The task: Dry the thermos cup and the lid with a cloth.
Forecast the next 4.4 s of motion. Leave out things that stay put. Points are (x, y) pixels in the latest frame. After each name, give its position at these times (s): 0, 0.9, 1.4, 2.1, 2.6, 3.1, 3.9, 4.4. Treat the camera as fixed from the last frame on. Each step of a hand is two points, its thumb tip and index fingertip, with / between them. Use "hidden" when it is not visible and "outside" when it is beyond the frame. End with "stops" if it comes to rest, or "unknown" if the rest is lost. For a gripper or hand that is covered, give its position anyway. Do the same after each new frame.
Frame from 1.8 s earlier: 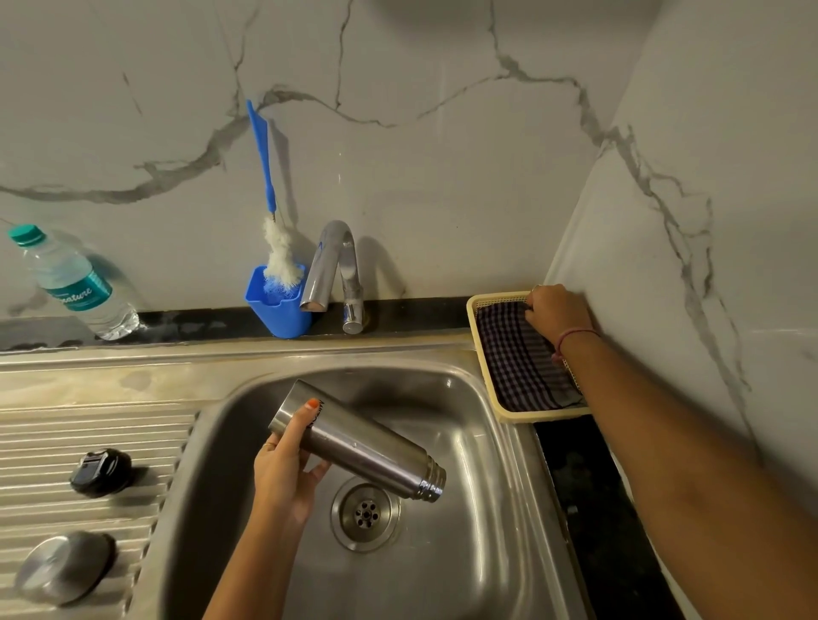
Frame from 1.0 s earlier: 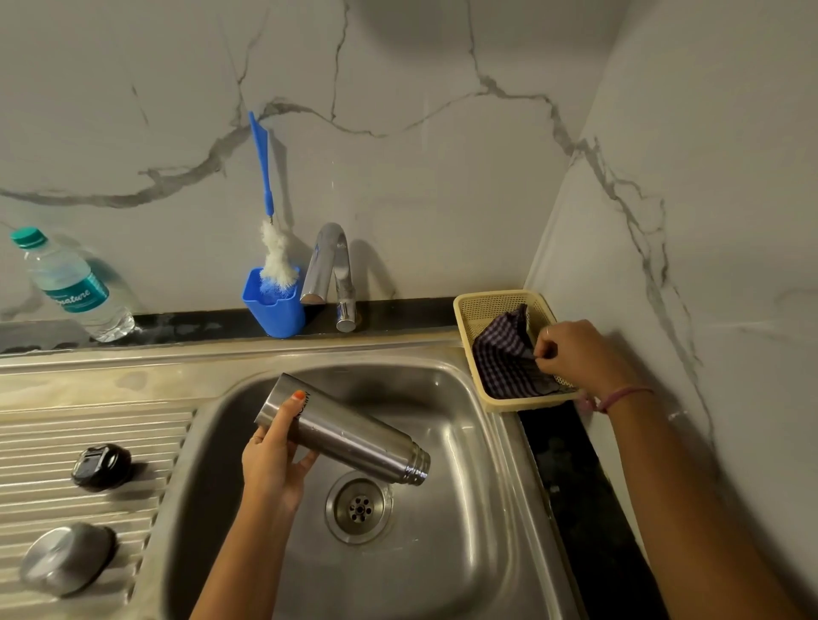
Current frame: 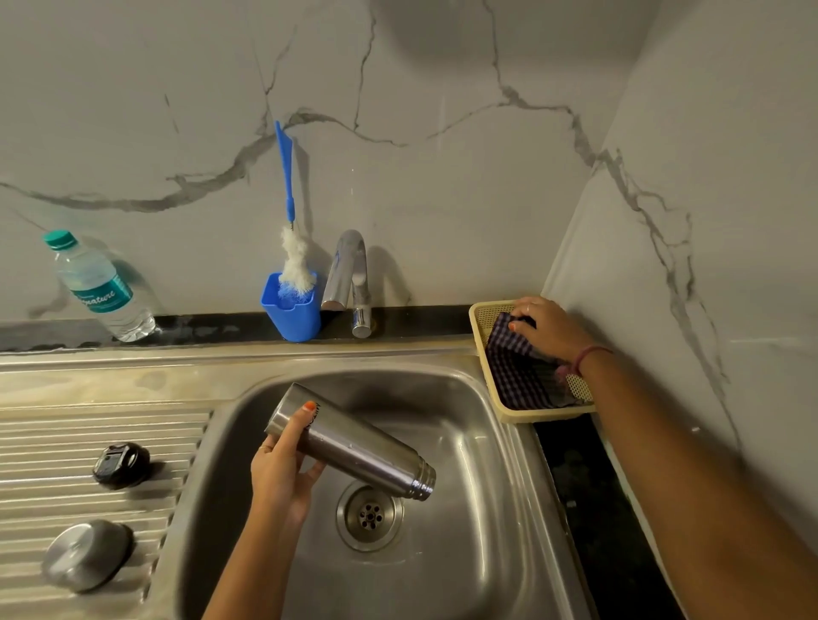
stainless steel thermos: (350, 442) (348, 440) (350, 442) (338, 447) (304, 472) (223, 517) (223, 555) (255, 551)
dark checkered cloth: (523, 364) (532, 384) (535, 386) (536, 377) (538, 344) (383, 500) (226, 483) (269, 467)
left hand: (313, 412)/(305, 414) (312, 412)/(305, 414) (313, 411)/(304, 412) (299, 416)/(289, 420) (269, 437)/(258, 428) (222, 498)/(225, 441) (261, 524)/(253, 461) (292, 513)/(282, 443)
right hand: (512, 324)/(510, 317) (551, 370)/(524, 371) (528, 361)/(511, 347) (540, 365)/(543, 355) (557, 321)/(566, 309) (398, 482)/(392, 470) (236, 539)/(222, 458) (288, 504)/(268, 442)

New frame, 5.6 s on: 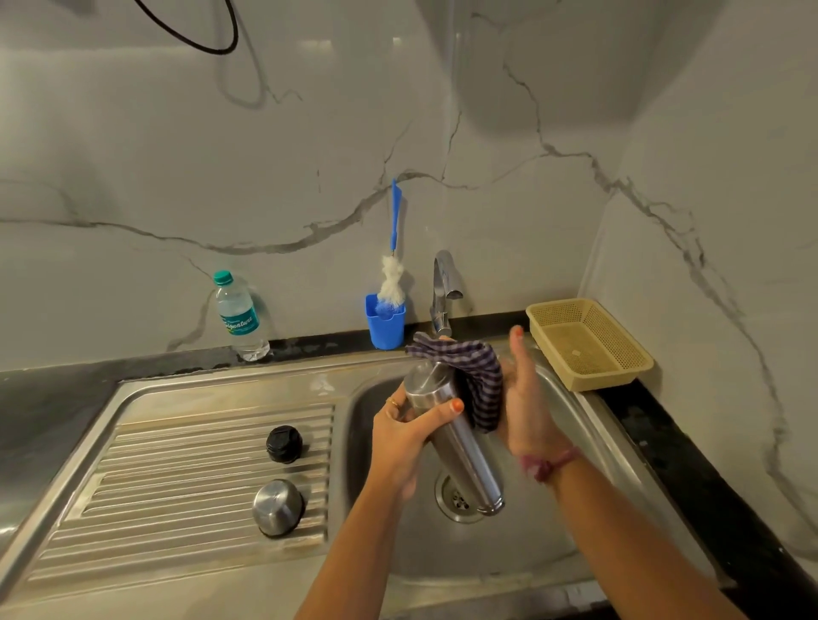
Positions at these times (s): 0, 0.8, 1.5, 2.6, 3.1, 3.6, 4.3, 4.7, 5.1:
stainless steel thermos: (454, 438) (442, 411) (440, 407) (445, 406) (429, 401) (464, 429) (436, 403) (447, 415) (438, 416)
dark checkered cloth: (472, 372) (471, 415) (485, 424) (466, 382) (476, 421) (488, 397) (477, 442) (454, 348) (463, 404)
left hand: (462, 412)/(442, 381) (417, 383)/(415, 375) (395, 366)/(409, 356) (398, 348)/(415, 346) (376, 349)/(400, 345) (469, 376)/(431, 335) (405, 341)/(407, 339) (426, 348)/(436, 351) (406, 348)/(425, 355)
right hand: (503, 334)/(438, 352) (466, 425)/(481, 395) (496, 416)/(476, 417) (448, 383)/(455, 351) (457, 433)/(466, 381) (466, 398)/(467, 369) (462, 432)/(463, 397) (442, 344)/(442, 320) (455, 394)/(454, 369)

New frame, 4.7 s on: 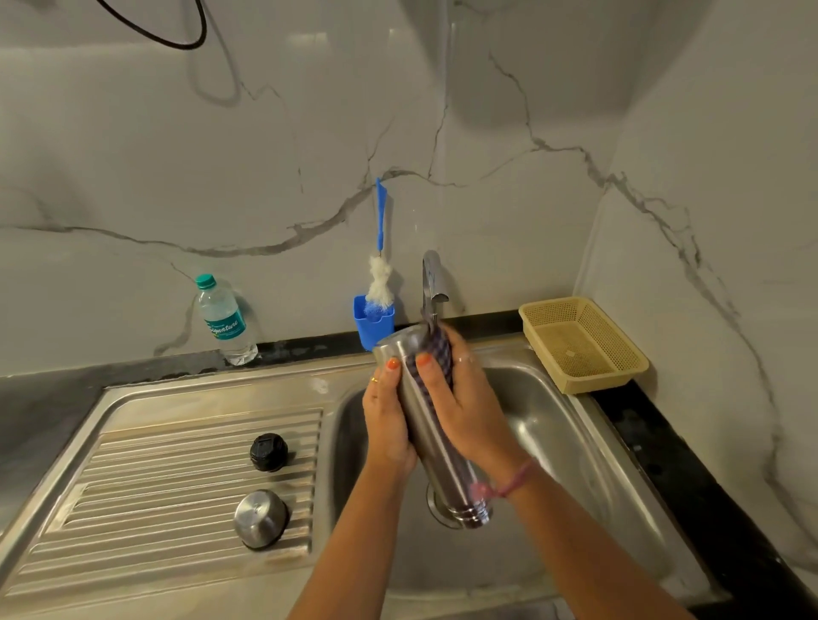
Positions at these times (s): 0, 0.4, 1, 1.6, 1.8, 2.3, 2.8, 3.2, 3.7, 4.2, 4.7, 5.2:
stainless steel thermos: (429, 426) (421, 427) (407, 406) (430, 419) (433, 420) (405, 381) (422, 415) (398, 394) (423, 412) (396, 404) (421, 426) (389, 407)
dark checkered cloth: (435, 357) (446, 415) (451, 423) (415, 326) (416, 335) (446, 413) (407, 333) (447, 437) (404, 327) (440, 443) (392, 339) (431, 442)
left hand: (406, 357)/(419, 358) (386, 356)/(410, 361) (387, 347)/(383, 349) (400, 345)/(412, 352) (412, 360)/(420, 363) (371, 338)/(385, 332) (397, 349)/(409, 351) (347, 341)/(369, 338) (377, 346)/(410, 346) (351, 339)/(364, 345) (397, 356)/(399, 362) (337, 349)/(375, 348)
right hand: (421, 354)/(424, 327) (436, 406)/(437, 377) (436, 423)/(434, 395) (402, 303)/(409, 294) (409, 310)/(410, 308) (435, 391)/(437, 372) (399, 298)/(401, 303) (443, 424)/(443, 396) (396, 285)/(392, 314) (433, 421)/(427, 407) (378, 301)/(378, 323) (425, 418)/(421, 400)

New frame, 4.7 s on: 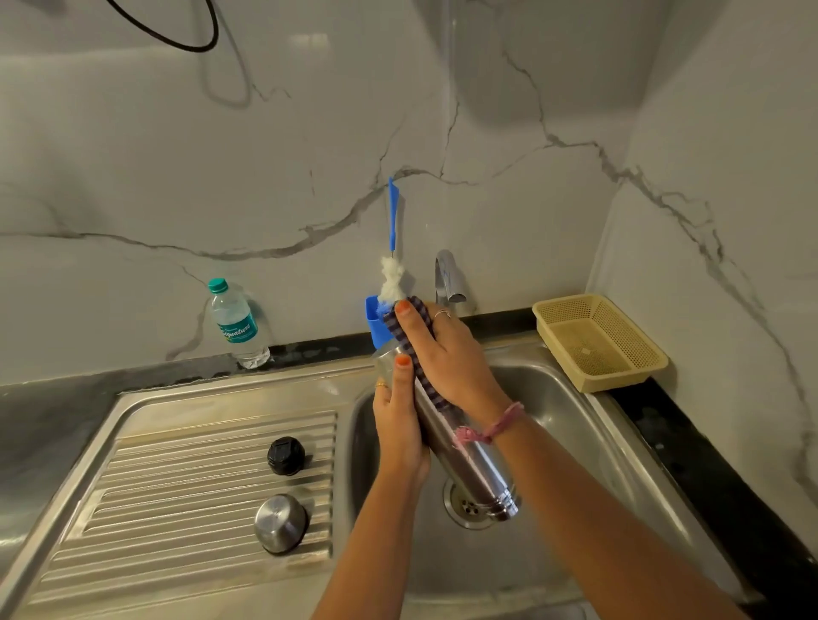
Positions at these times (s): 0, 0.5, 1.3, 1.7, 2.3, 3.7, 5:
stainless steel thermos: (445, 428) (410, 410) (394, 399) (432, 437) (402, 412) (407, 417) (426, 386)
dark checkered cloth: (414, 341) (455, 444) (442, 424) (397, 348) (457, 454) (450, 469) (495, 482)
left hand: (421, 358)/(418, 363) (357, 352)/(393, 350) (356, 343)/(375, 344) (403, 367)/(428, 355) (359, 365)/(392, 353) (363, 349)/(355, 373) (442, 350)/(401, 348)
right hand: (401, 303)/(397, 325) (450, 421)/(442, 402) (425, 435)/(435, 387) (381, 323)/(386, 334) (446, 433)/(442, 417) (430, 494)/(474, 423) (459, 484)/(464, 459)

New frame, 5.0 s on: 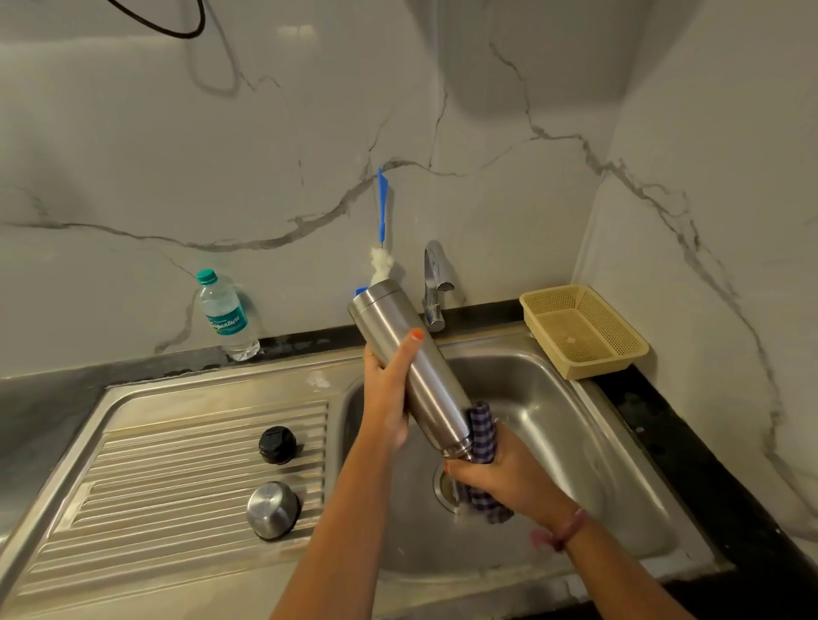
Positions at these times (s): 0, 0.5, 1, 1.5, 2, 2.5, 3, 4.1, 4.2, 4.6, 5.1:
stainless steel thermos: (415, 372) (413, 373) (419, 360) (415, 364) (418, 361) (422, 364) (421, 365) (414, 368) (416, 367) (410, 370) (416, 354)
dark checkered cloth: (483, 463) (482, 458) (487, 465) (484, 458) (490, 460) (495, 467) (490, 466) (500, 462) (500, 459) (473, 428) (492, 462)
left hand: (431, 336)/(391, 336) (443, 346)/(391, 339) (432, 343)/(410, 339) (442, 349)/(409, 340) (438, 354)/(419, 339) (437, 356)/(421, 349) (444, 358)/(424, 345) (434, 368)/(415, 347) (437, 370)/(413, 346) (435, 347)/(397, 359) (445, 348)/(413, 336)
right hand: (448, 465)/(453, 442) (449, 463)/(453, 442) (457, 462)/(446, 444) (451, 457)/(453, 443) (458, 445)/(453, 436) (478, 444)/(451, 437) (459, 453)/(459, 449) (476, 444)/(471, 421) (470, 436)/(475, 414) (478, 464)/(491, 394) (457, 468)/(448, 439)

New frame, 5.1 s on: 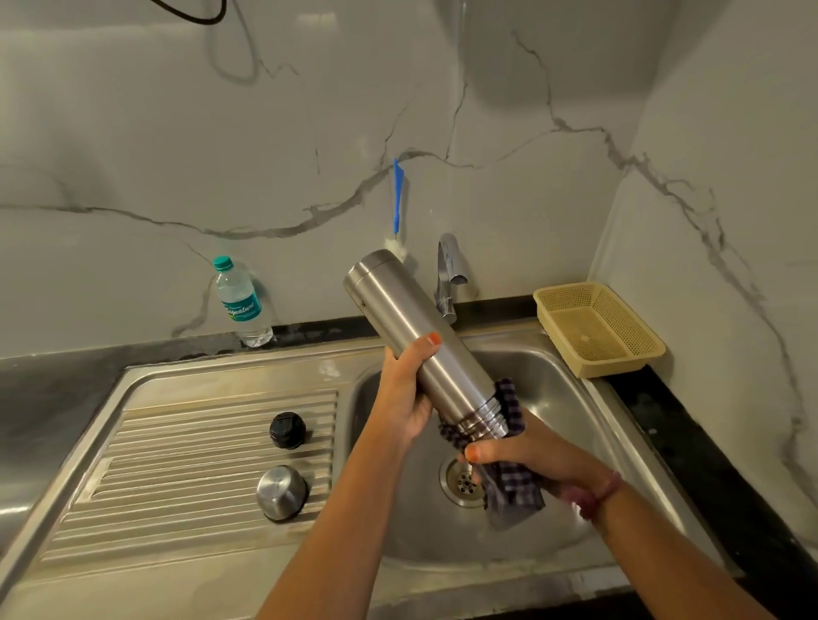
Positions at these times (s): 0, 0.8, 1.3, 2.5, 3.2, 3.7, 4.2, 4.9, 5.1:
stainless steel thermos: (426, 346) (424, 342) (419, 354) (380, 390) (302, 386) (177, 374) (158, 410) (181, 418) (182, 419)
dark checkered cloth: (498, 456) (492, 459) (488, 474) (477, 467) (412, 457) (392, 421) (380, 417) (379, 423) (376, 424)
left hand: (454, 341)/(423, 329) (440, 352)/(437, 335) (435, 346)/(462, 329) (355, 400)/(373, 346) (272, 413)/(274, 352) (214, 422)/(165, 394) (207, 433)/(163, 419) (225, 437)/(179, 428) (225, 439)/(180, 429)
right hand: (463, 460)/(455, 431) (465, 435)/(443, 436) (463, 434)/(422, 446) (446, 457)/(431, 457) (383, 429)/(373, 441) (393, 405)/(369, 405) (391, 402)/(376, 392) (389, 413)/(376, 403) (387, 415)/(374, 404)

